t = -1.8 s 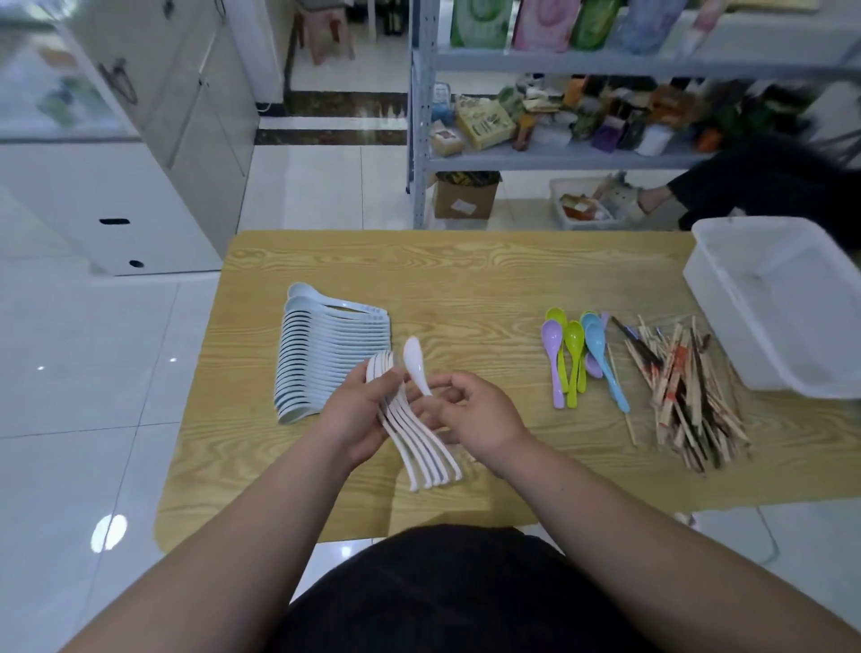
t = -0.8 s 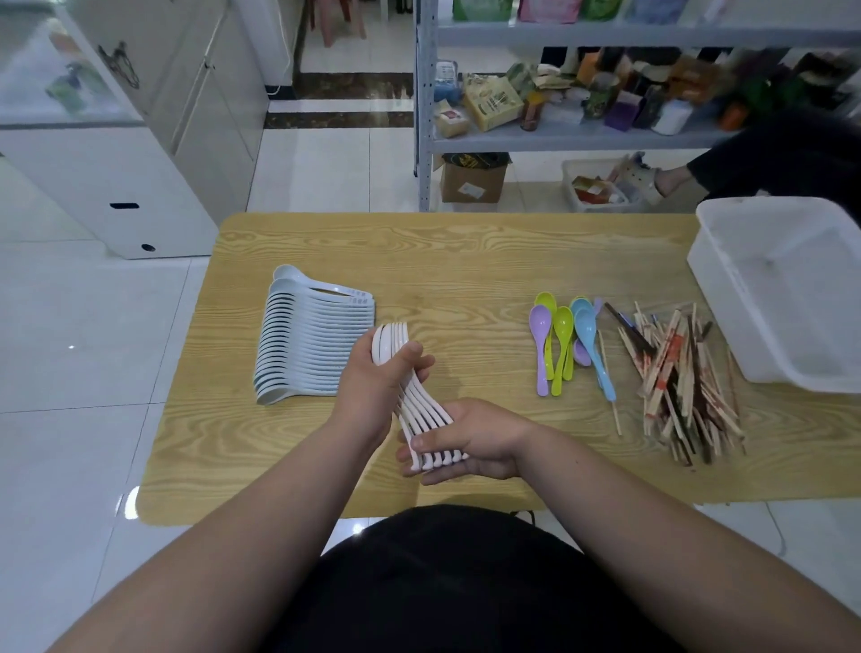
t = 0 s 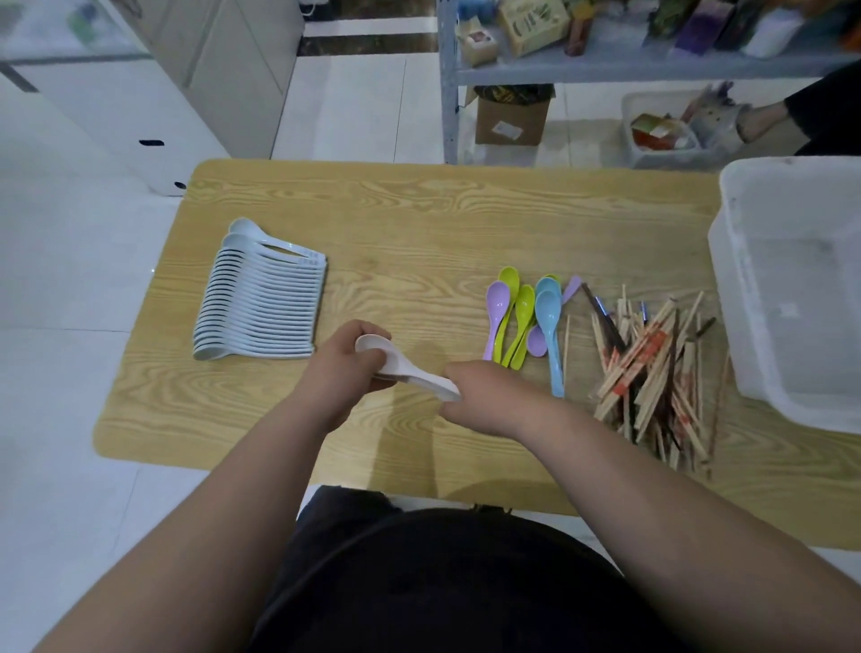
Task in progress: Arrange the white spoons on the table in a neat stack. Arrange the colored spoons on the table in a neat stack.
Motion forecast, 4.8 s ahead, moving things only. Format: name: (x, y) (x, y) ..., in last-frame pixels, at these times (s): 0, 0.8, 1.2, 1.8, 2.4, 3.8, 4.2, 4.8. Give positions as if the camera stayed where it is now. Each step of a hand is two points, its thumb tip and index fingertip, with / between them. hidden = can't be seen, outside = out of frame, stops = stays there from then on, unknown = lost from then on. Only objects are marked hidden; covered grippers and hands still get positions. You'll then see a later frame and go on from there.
stack of white spoons: (408, 372) (393, 326) (392, 296) (393, 296) (391, 293) (390, 294) (390, 292) (381, 292)
left hand: (373, 360)/(387, 346) (358, 324)/(372, 299) (362, 307)/(369, 279) (369, 302)/(376, 274) (374, 295)/(372, 264) (367, 295)/(367, 269) (367, 312)/(369, 287) (421, 411)/(424, 385)
right hand: (443, 403)/(456, 395) (393, 350)/(417, 320) (394, 307)/(419, 292) (394, 299)/(413, 273) (388, 299)/(405, 266) (398, 308)/(412, 272) (420, 322)/(423, 290) (473, 424)/(480, 409)

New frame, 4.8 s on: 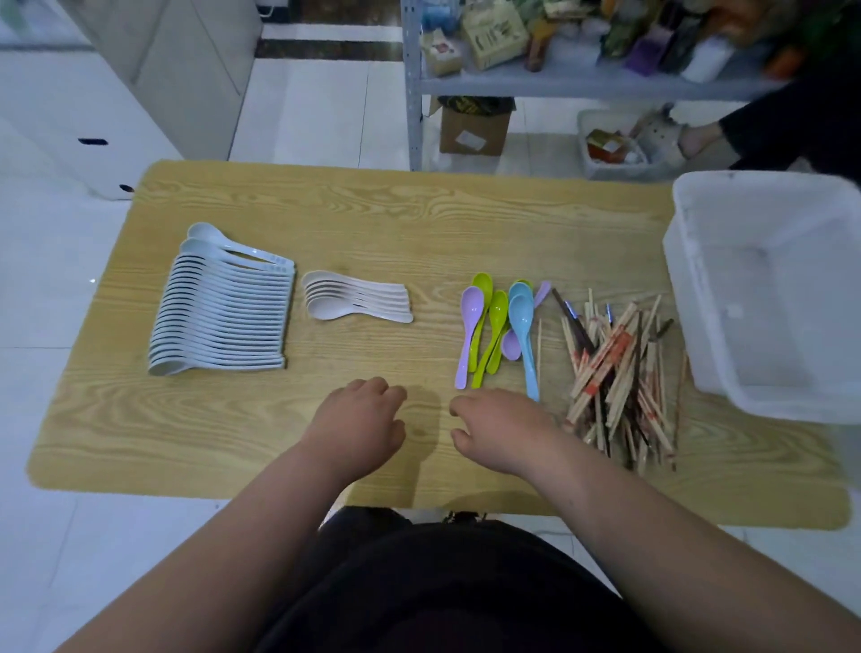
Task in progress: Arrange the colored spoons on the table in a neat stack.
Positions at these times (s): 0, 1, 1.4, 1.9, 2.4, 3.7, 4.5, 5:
pair of blue spoons: (523, 333) (523, 333) (524, 331) (535, 339) (440, 383) (422, 407) (419, 415) (388, 422)
purple spoon: (515, 337) (515, 337) (515, 337) (515, 337) (515, 337) (526, 312) (425, 408) (395, 415)
left hand: (401, 418)/(403, 391) (445, 402)/(450, 382) (460, 364)/(449, 355) (453, 375)/(443, 370) (413, 302)/(440, 312) (418, 353)/(410, 343) (425, 357)/(427, 340) (371, 358)/(379, 350)
right hand: (453, 428)/(460, 413) (512, 407)/(513, 394) (522, 357)/(536, 340) (544, 370)/(540, 373) (450, 409)/(437, 411) (507, 339)/(500, 338) (430, 346)/(415, 354) (475, 302)/(477, 275)

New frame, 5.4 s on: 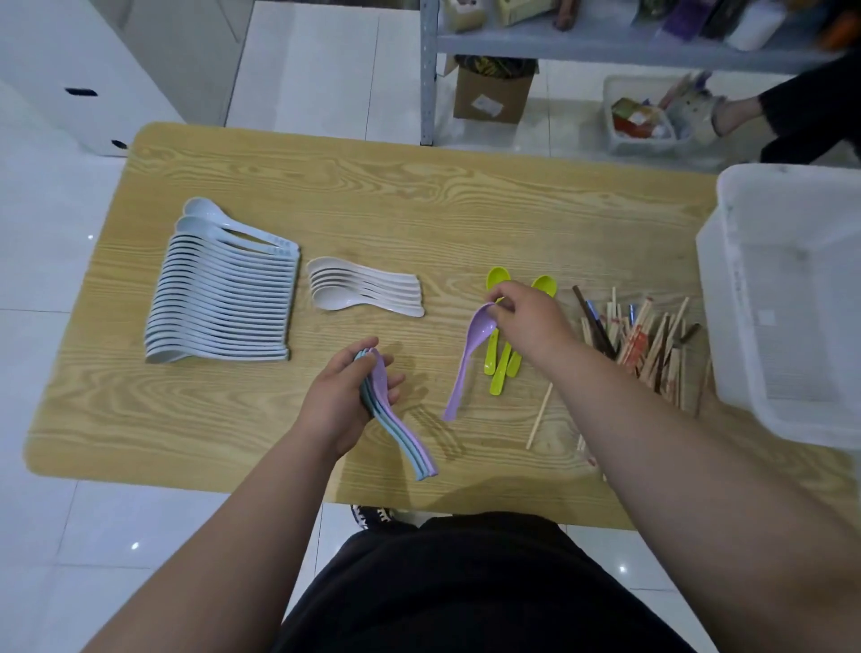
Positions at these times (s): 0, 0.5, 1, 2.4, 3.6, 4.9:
pair of blue spoons: (386, 423) (399, 432) (354, 397) (405, 399) (286, 455) (364, 429)
purple spoon: (394, 419) (400, 444) (347, 409) (419, 395) (272, 480) (367, 444)
purple spoon: (467, 355) (419, 432) (377, 389) (420, 398) (315, 442) (392, 417)
three green spoons: (504, 343) (504, 343) (504, 343) (505, 344) (383, 401) (409, 390)
left hand: (372, 355)/(378, 343) (414, 356)/(429, 356) (360, 339)/(364, 322) (413, 344)/(406, 330) (295, 384)/(284, 365) (370, 371)/(367, 342)
right hand: (492, 307)/(488, 306) (414, 364)/(421, 352) (369, 454)/(366, 444) (508, 375)/(522, 349) (365, 407)/(372, 397) (372, 406)/(398, 379)

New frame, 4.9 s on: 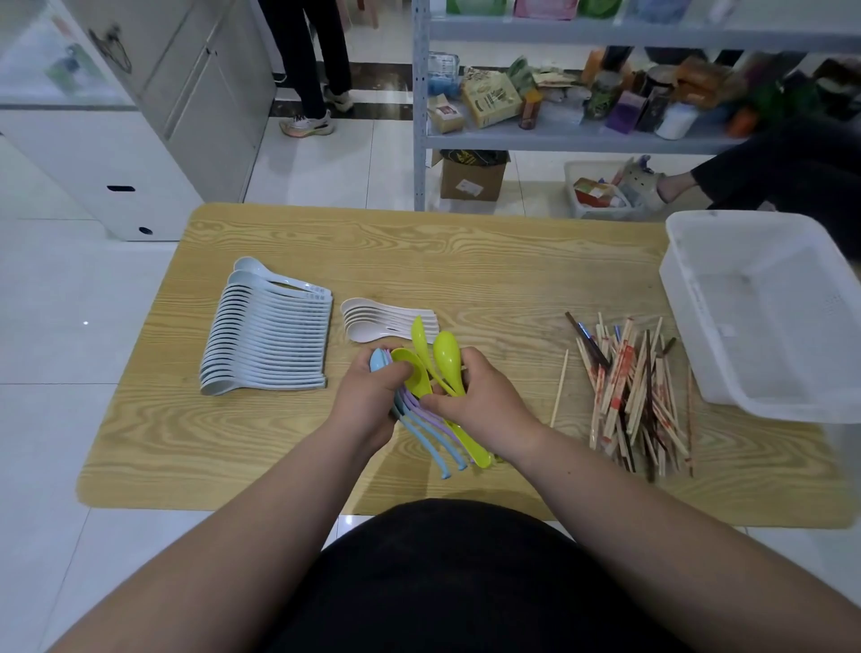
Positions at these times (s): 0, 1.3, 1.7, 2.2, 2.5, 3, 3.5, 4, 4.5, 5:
pair of blue spoons: (410, 423) (376, 438) (373, 441) (376, 428) (370, 412) (358, 417) (350, 428) (398, 414) (453, 391) (491, 376)
purple spoon: (424, 417) (391, 433) (390, 438) (389, 424) (379, 410) (367, 413) (357, 424) (405, 410) (456, 392) (491, 380)
purple spoon: (430, 416) (398, 431) (397, 435) (395, 423) (384, 407) (372, 411) (363, 422) (409, 406) (458, 392) (492, 383)
three green spoons: (448, 382) (395, 425) (394, 427) (384, 414) (374, 404) (360, 412) (345, 425) (411, 404) (534, 386) (514, 378)
left hand: (413, 372)/(409, 349) (380, 374)/(383, 346) (393, 380)/(390, 356) (392, 363)/(385, 341) (389, 347)/(378, 323) (377, 351)/(368, 327) (370, 353)/(369, 344) (400, 363)/(407, 344) (490, 400)/(491, 393) (474, 403)/(471, 372)
right hand: (420, 395)/(439, 372) (399, 420)/(391, 401) (402, 407)/(398, 380) (383, 412)/(410, 390) (379, 457)/(377, 430) (364, 459)/(365, 438) (365, 472)/(367, 449) (424, 447)/(421, 434) (553, 386)/(532, 380) (518, 407)/(503, 367)

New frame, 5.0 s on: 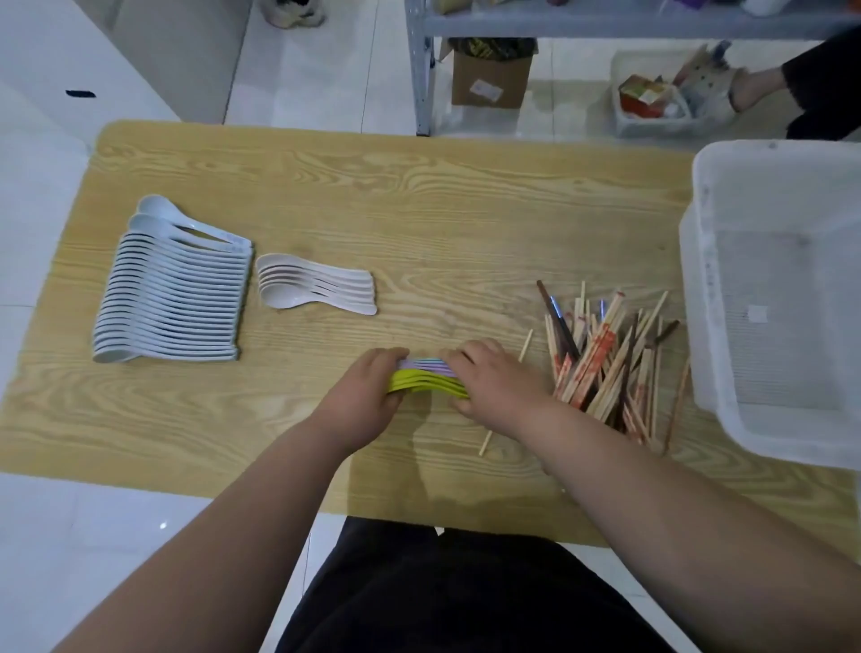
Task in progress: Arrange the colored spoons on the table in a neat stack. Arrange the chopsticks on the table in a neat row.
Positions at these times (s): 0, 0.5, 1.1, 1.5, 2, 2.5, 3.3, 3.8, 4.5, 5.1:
pair of blue spoons: (424, 361) (410, 352) (433, 330) (422, 301) (419, 281) (435, 290) (438, 279) (440, 280) (435, 273) (435, 273)
purple spoon: (424, 365) (409, 359) (432, 336) (421, 309) (419, 287) (434, 296) (437, 286) stops
purple spoon: (424, 369) (409, 365) (432, 342) (421, 315) (419, 293) (434, 301) (436, 291) stops
three green spoons: (425, 381) (409, 379) (431, 355) (423, 327) (423, 308) (436, 312) stops
left hand: (397, 394)/(400, 354) (384, 385)/(389, 342) (407, 350)/(413, 316) (407, 326)/(399, 280) (391, 321)/(381, 264) (402, 314)/(409, 281) (406, 301)/(415, 276) (414, 304)/(418, 270) (409, 382)/(414, 349) (415, 452)/(427, 418)
right hand: (452, 399)/(443, 348) (419, 389)/(433, 348) (431, 360)/(452, 322) (433, 331)/(447, 294) (434, 307)/(450, 275) (443, 318)/(460, 280) (443, 308)/(460, 274) (438, 311)/(458, 271) (472, 403)/(466, 356) (479, 464)/(476, 436)

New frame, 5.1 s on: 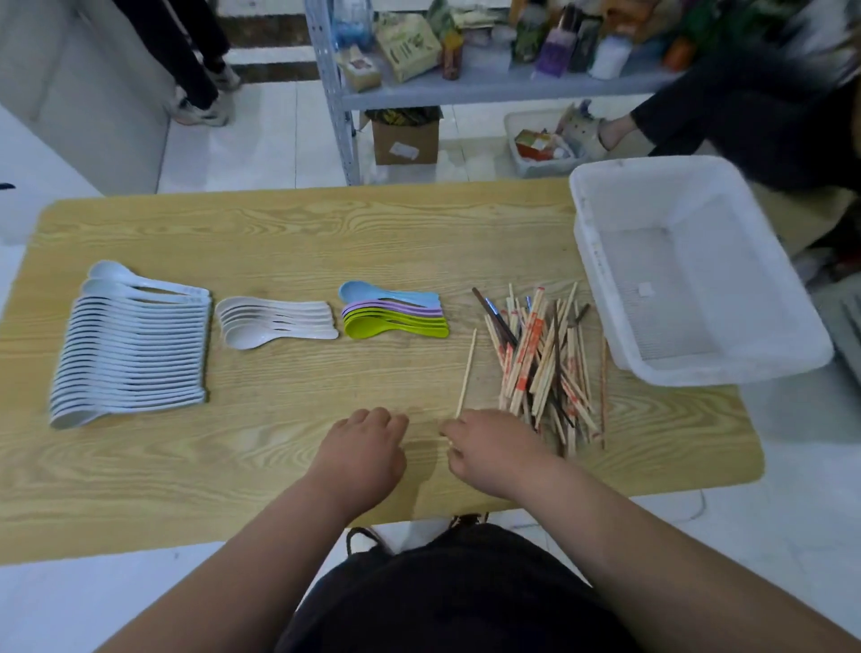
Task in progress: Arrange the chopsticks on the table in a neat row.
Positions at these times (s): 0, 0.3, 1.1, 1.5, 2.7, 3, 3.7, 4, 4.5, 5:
bunch of wooden chopsticks: (526, 347) (526, 347) (531, 338) (526, 352) (449, 381) (417, 379) (368, 407) (371, 421) (393, 402) (424, 396)
plain wooden chopstick: hidden hidden hidden hidden (477, 330) (475, 343) (454, 399) (444, 397) stops
thin wooden chopstick: (465, 378) (465, 378) (465, 378) (465, 378) (465, 378) (465, 378) (465, 378) (464, 387) (495, 368) (497, 362)
left hand: (394, 445)/(400, 416) (430, 460)/(435, 438) (559, 385)/(508, 342) (531, 375)/(507, 349) (461, 391)/(469, 398) (428, 385)/(439, 388) (376, 437)/(383, 424) (379, 450)/(385, 437) (401, 425)/(407, 415) (429, 419)/(432, 418)
right hand: (452, 443)/(446, 423) (491, 460)/(492, 446) (582, 418)/(571, 369) (571, 421)/(572, 365) (466, 321)/(460, 310) (483, 306)/(471, 298) (449, 380)/(450, 384) (457, 369)/(451, 363) (492, 373)/(500, 359) (522, 367)/(516, 347)

